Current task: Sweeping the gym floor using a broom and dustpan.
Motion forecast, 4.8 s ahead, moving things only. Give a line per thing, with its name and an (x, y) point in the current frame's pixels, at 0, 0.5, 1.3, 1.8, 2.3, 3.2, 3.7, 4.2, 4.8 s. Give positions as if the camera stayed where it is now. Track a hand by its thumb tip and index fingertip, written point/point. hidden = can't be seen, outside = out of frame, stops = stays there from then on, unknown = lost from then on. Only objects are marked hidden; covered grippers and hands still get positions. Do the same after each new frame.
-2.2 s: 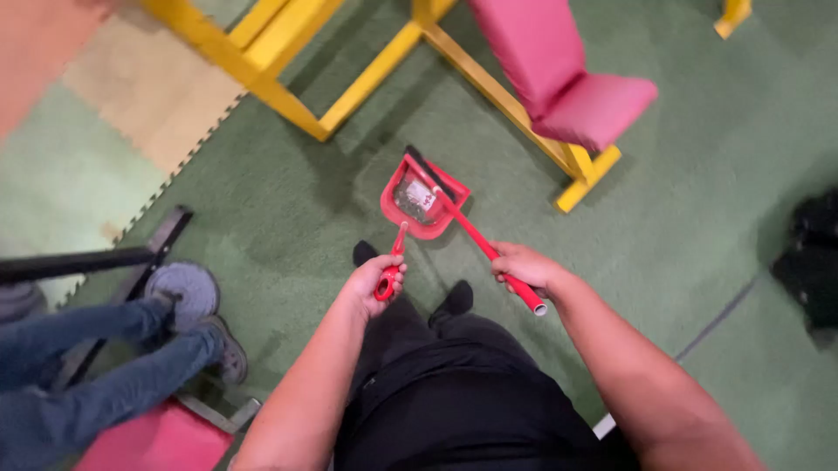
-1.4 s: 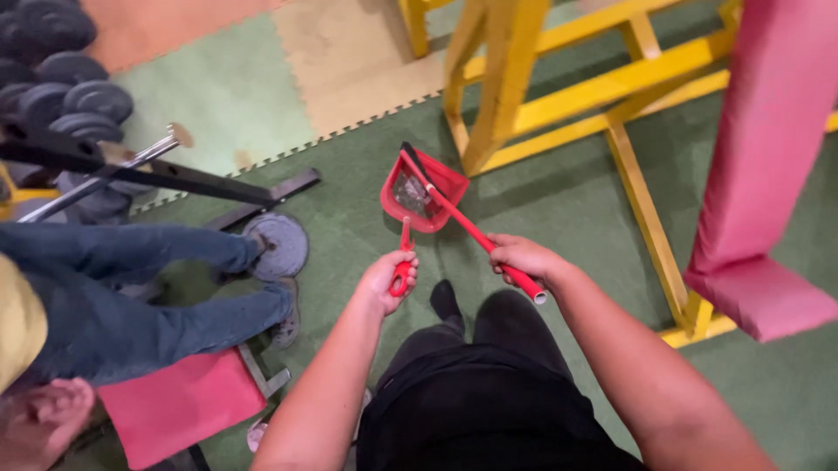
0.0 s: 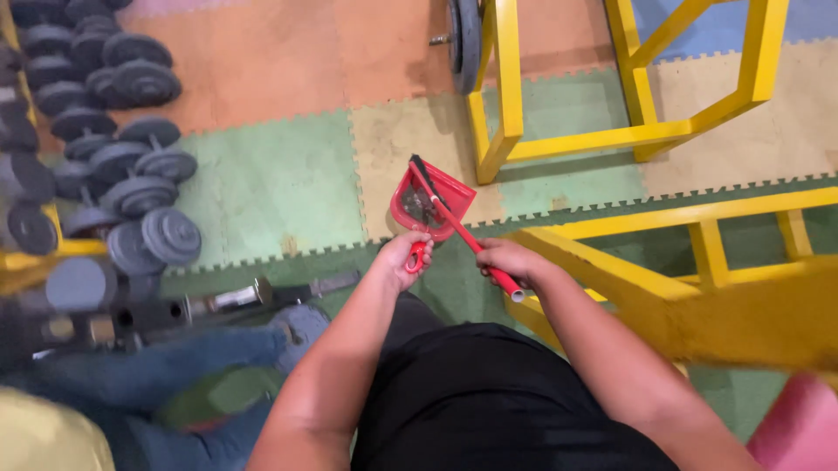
red long-handled dustpan: (427, 209) (382, 139) (365, 125) (370, 119) (371, 107) (269, 14) (264, 8) (259, 9) (257, 12)
red broom with black bristles: (457, 225) (405, 143) (478, 180) (413, 141) (467, 105) (368, 72) (348, 78) (288, 73) (319, 75)
left hand: (426, 235)/(428, 239) (373, 156)/(373, 159) (356, 137)/(360, 139) (370, 125)/(371, 131) (345, 104)/(347, 110) (257, 21)/(258, 22) (255, 14)/(259, 19) (253, 21)/(252, 26) (248, 23)/(247, 27)
right hand: (478, 263)/(467, 247) (415, 169)/(413, 170) (494, 216)/(491, 217) (445, 180)/(447, 177) (491, 137)/(489, 141) (349, 105)/(359, 116) (333, 112)/(352, 117) (275, 108)/(293, 114) (295, 106)/(313, 113)

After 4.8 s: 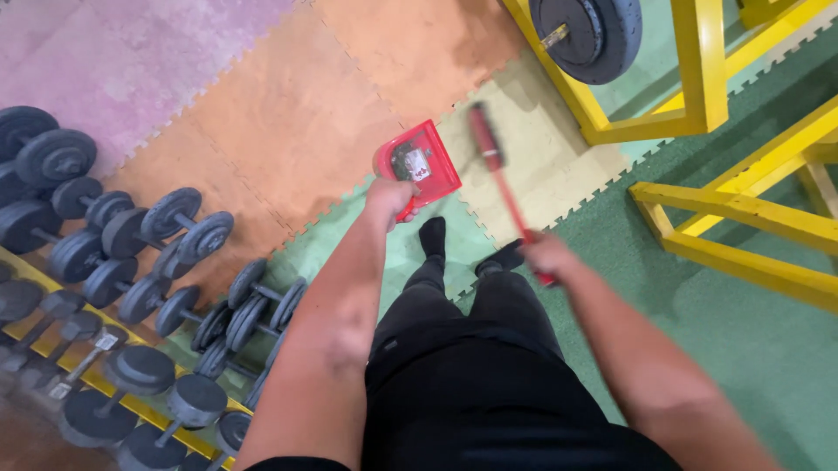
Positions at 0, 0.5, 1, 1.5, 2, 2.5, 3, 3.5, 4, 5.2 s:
red long-handled dustpan: (416, 170) (404, 138) (392, 76) (392, 65) (372, 69) (306, 72) (257, 93) (246, 96) (235, 81) outside
red broom with black bristles: (505, 192) (518, 121) (525, 72) (515, 60) (445, 101) (480, 33) (341, 139) (384, 57) (337, 95) outside
left hand: (416, 190)/(414, 194) (377, 153)/(379, 161) (384, 102)/(386, 111) (392, 77)/(387, 79) (376, 88)/(377, 91) (262, 110)/(267, 120) (252, 112)/(253, 121) (243, 115)/(245, 121) (216, 98)/(220, 109) outside
right hand: (519, 250)/(522, 236) (550, 179)/(555, 159) (535, 130)/(536, 131) (570, 97)/(563, 87) (484, 146)/(480, 137) (507, 73)/(509, 78) (367, 190)/(372, 175) (401, 115)/(407, 110) (376, 138)/(380, 126) (377, 26)/(382, 20)

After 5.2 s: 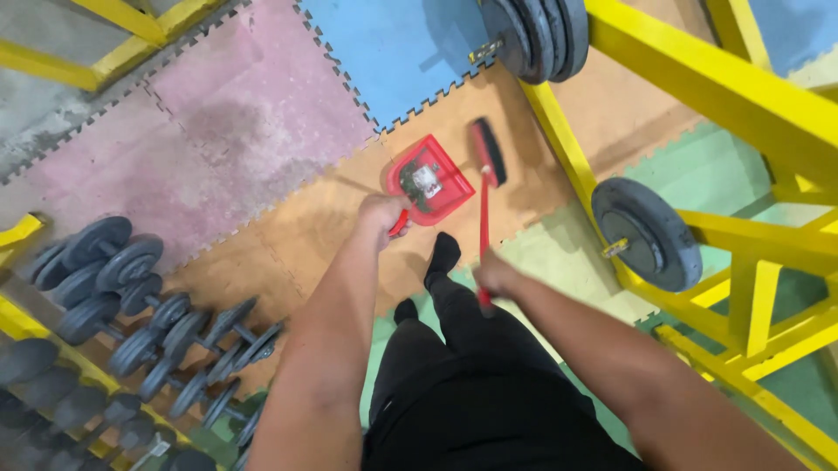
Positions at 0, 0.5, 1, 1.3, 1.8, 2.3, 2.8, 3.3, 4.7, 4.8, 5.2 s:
red long-handled dustpan: (427, 184) (424, 183) (416, 181) (418, 182) (416, 181) (419, 183) (418, 188) (409, 192) (358, 300) stops
red broom with black bristles: (484, 209) (542, 157) (495, 209) (520, 154) (487, 189) (494, 180) (503, 147) (489, 177) (466, 203) (458, 214) (425, 296)
left hand: (409, 200)/(408, 207) (419, 199)/(417, 202) (420, 190)/(418, 196) (419, 195)/(417, 196) (420, 190)/(418, 194) (419, 196)/(414, 196) (421, 203)/(417, 207) (394, 230)/(398, 236) (360, 335)/(363, 337) (366, 333)/(368, 337) (377, 317)/(381, 322)
right hand: (477, 269)/(479, 253) (568, 214)/(565, 192) (538, 254)/(532, 234) (545, 209)/(546, 185) (523, 250)/(526, 222) (518, 240)/(516, 230) (532, 203)/(532, 197) (537, 224)/(525, 207) (511, 242)/(506, 234) (492, 248)/(493, 248) (486, 335)/(473, 309)

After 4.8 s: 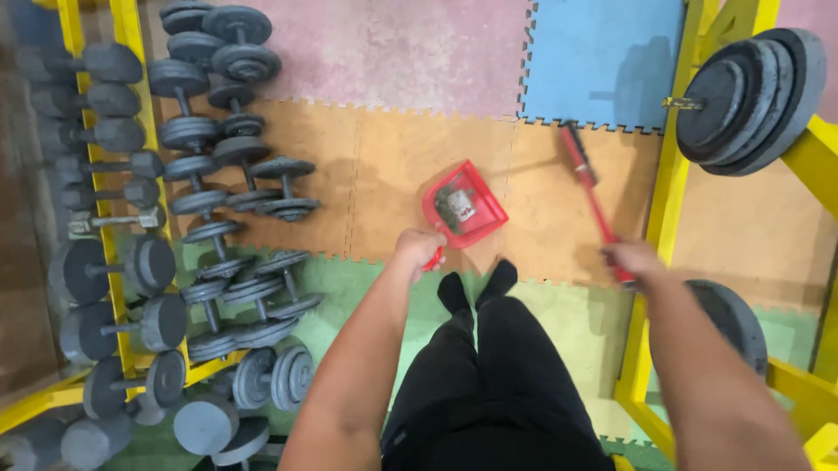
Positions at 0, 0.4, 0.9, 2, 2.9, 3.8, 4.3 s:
red long-handled dustpan: (462, 208) (463, 212) (481, 222) (386, 282) (365, 294) (354, 244) (360, 218)
red broom with black bristles: (593, 201) (514, 248) (645, 252) (527, 263) (463, 317) (523, 148) (457, 156)
left hand: (445, 238)/(444, 243) (463, 233)/(462, 240) (476, 242)/(474, 247) (355, 313)/(355, 324) (362, 317)/(360, 320) (344, 278)/(345, 285) (353, 245)/(355, 255)
right hand: (600, 249)/(598, 251) (548, 314)/(543, 289) (652, 296)/(652, 297) (531, 310)/(527, 309) (461, 379)/(469, 358) (544, 178)/(546, 179) (480, 228)/(481, 221)

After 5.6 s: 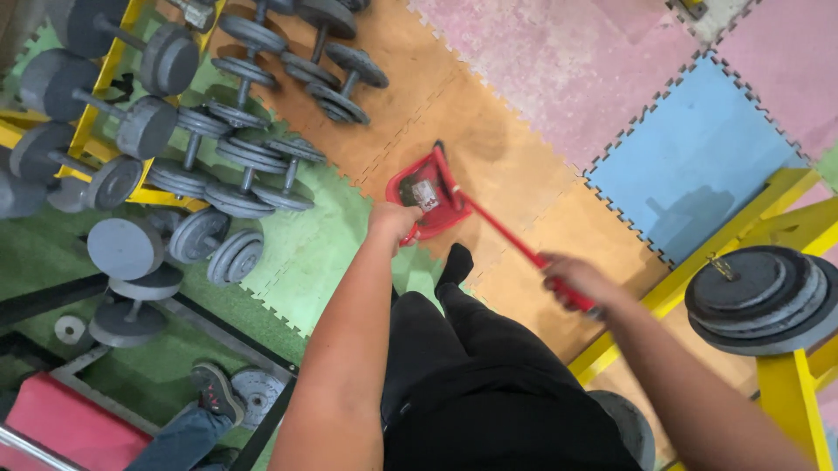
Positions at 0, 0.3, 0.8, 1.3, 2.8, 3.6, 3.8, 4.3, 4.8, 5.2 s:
red long-handled dustpan: (426, 199) (415, 204) (361, 256) (343, 291) (312, 338) (357, 262) (368, 248) (424, 174) (430, 171) (441, 148)
red broom with black bristles: (500, 229) (530, 146) (464, 144) (410, 301) (418, 297) (424, 284) (471, 248) (575, 160) (498, 225) (579, 151)
left hand: (421, 211)/(417, 218) (372, 251)/(374, 260) (318, 341)/(323, 339) (315, 339)/(322, 342) (279, 397)/(288, 396) (333, 306)/(339, 308) (333, 296)/(339, 299) (408, 213)/(410, 218) (425, 199)/(424, 207) (418, 171)/(417, 183)
right hand: (545, 271)/(536, 256) (565, 181)/(561, 177) (472, 205)/(473, 194) (454, 346)/(444, 316) (470, 346)/(468, 318) (464, 338)/(463, 310) (525, 298)/(519, 275) (582, 207)/(581, 202) (524, 279)/(522, 253) (616, 209)/(613, 190)

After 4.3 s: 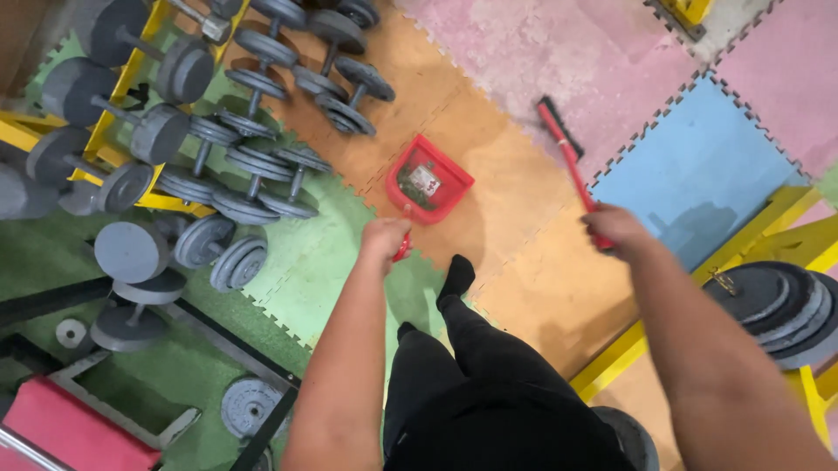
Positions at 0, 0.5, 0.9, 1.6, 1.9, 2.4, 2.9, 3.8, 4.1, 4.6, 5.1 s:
red long-handled dustpan: (426, 184) (432, 181) (443, 159) (436, 74) (432, 71) (506, 37) (598, 2) outside outside outside outside
red broom with black bristles: (575, 173) (498, 235) (578, 164) (534, 84) (470, 119) (618, 62) outside (621, 61) (695, 7) outside (657, 16)
left hand: (410, 222)/(412, 227) (426, 209)/(425, 216) (420, 181)/(419, 192) (428, 106)/(426, 111) (425, 106)/(429, 119) (485, 69)/(487, 82) (588, 29)/(587, 42) (614, 25)/(611, 30) (613, 22)/(610, 27) (618, 23)/(617, 28) (604, 28)/(600, 33)
right hand: (582, 219)/(581, 214) (524, 289)/(522, 264) (615, 221)/(612, 202) (523, 133)/(523, 135) (476, 167)/(478, 158) (624, 113)/(625, 109) (759, 38)/(754, 44) (610, 114)/(624, 102) (702, 57)/(695, 58) (689, 2)/(681, 11) (665, 57)/(658, 56)

